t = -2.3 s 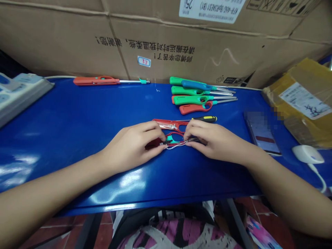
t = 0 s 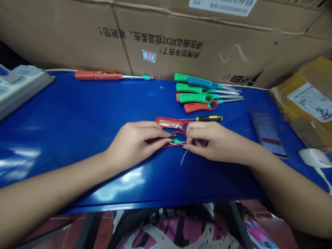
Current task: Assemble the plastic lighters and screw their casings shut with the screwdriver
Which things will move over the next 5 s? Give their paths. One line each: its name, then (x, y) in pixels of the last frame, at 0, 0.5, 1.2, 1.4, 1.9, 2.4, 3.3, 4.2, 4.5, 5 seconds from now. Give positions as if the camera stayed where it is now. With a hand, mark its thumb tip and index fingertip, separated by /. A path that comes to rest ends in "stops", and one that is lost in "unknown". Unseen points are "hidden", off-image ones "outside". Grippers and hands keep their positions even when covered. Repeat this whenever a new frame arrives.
left hand: (170, 141)/(171, 139) (170, 142)/(171, 139) (168, 142)/(175, 138) (164, 132)/(172, 126) (169, 144)/(171, 140) (168, 140)/(171, 139) stops
right hand: (187, 147)/(192, 150) (186, 142)/(189, 144) (180, 141)/(175, 140) (181, 139)/(175, 139) (178, 141)/(179, 135) (183, 141)/(180, 136) (186, 142)/(190, 145) (187, 140)/(188, 142) (187, 140)/(188, 142) (184, 141)/(185, 142)

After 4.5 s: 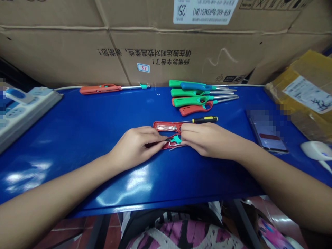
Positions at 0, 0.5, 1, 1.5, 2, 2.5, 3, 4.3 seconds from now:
left hand: (166, 144)/(169, 142) (166, 143)/(170, 143) (166, 143)/(171, 141) (166, 144)/(173, 139) (166, 145)/(175, 139) (166, 146)/(176, 140) (167, 151)/(172, 143) (165, 152)/(175, 138)

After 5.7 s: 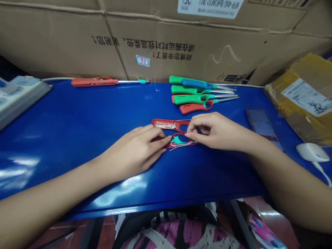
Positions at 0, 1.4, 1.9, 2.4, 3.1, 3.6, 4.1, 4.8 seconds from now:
clear gas canister: (165, 125) (168, 126) (162, 120) (162, 130) (162, 135) (162, 136) (162, 136) (164, 133)
left hand: (166, 150)/(172, 142) (161, 134)/(172, 125) (161, 124)/(166, 117) (162, 125)/(162, 135) (161, 129)/(164, 136) (160, 129)/(165, 136) (160, 132)/(166, 136) (166, 132)/(167, 135)
right hand: (187, 137)/(191, 140) (183, 151)/(182, 149) (181, 150)/(179, 148) (176, 142)/(178, 144) (177, 140)/(180, 145) (177, 142)/(180, 146) (177, 139)/(182, 144) (177, 130)/(179, 135)

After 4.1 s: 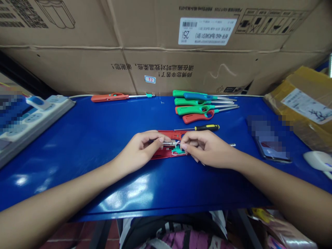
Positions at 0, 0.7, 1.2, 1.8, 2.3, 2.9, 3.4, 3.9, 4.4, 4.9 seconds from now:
clear gas canister: (167, 144) (169, 141) (169, 142) (169, 142) (170, 143) (170, 142) (170, 142) (162, 153) stops
left hand: (166, 140)/(171, 144) (171, 140)/(172, 143) (171, 142)/(173, 143) (170, 142)/(174, 143) (172, 144)/(175, 141) (171, 142)/(174, 142) (170, 141)/(174, 140) (161, 154)/(165, 157) (161, 152)/(162, 152) (166, 159)/(167, 151)
right hand: (180, 146)/(185, 152) (180, 138)/(183, 142) (179, 141)/(181, 144) (178, 142)/(180, 144) (177, 141)/(181, 145) (179, 142)/(181, 145) (179, 139)/(181, 143) (182, 158)/(174, 148) (182, 158)/(175, 150) (190, 152)/(183, 147)

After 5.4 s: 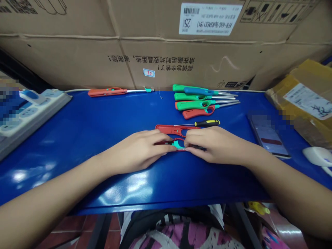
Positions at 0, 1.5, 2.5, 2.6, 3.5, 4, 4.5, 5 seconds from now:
red lighter casing cover: (175, 129) (176, 129) (175, 135) (176, 139) (176, 144) stops
left hand: (165, 154)/(178, 150) (168, 150)/(176, 143) (162, 143)/(168, 133) (163, 147)/(169, 138) (166, 154)/(169, 144) stops
right hand: (188, 149)/(189, 151) (195, 135)/(191, 135) (188, 136)/(186, 130) (186, 145)/(181, 131) (190, 148)/(181, 140) stops

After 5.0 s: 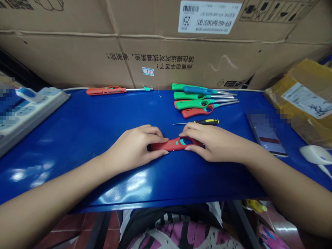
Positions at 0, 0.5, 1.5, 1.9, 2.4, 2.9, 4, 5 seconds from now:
red lighter body with green trigger and metal nozzle: (176, 146) (176, 145) (176, 141) (177, 138) (176, 131) (175, 136) (171, 129) (169, 133)
red lighter casing cover: (175, 143) (175, 143) (175, 138) (176, 134) (175, 128) (174, 133) (169, 125) (167, 130)
left hand: (166, 151)/(169, 143) (163, 150)/(165, 143) (165, 144)/(166, 138) (166, 141)/(167, 137) (168, 134)/(170, 126) (170, 141)/(172, 134) (165, 130)/(165, 128) (165, 130)/(162, 138)
right hand: (188, 147)/(180, 140) (187, 149)/(181, 140) (186, 142)/(186, 141) (187, 138)/(188, 136) (186, 134)/(181, 127) (186, 138)/(180, 136) (189, 134)/(193, 133) (191, 135)/(188, 135)

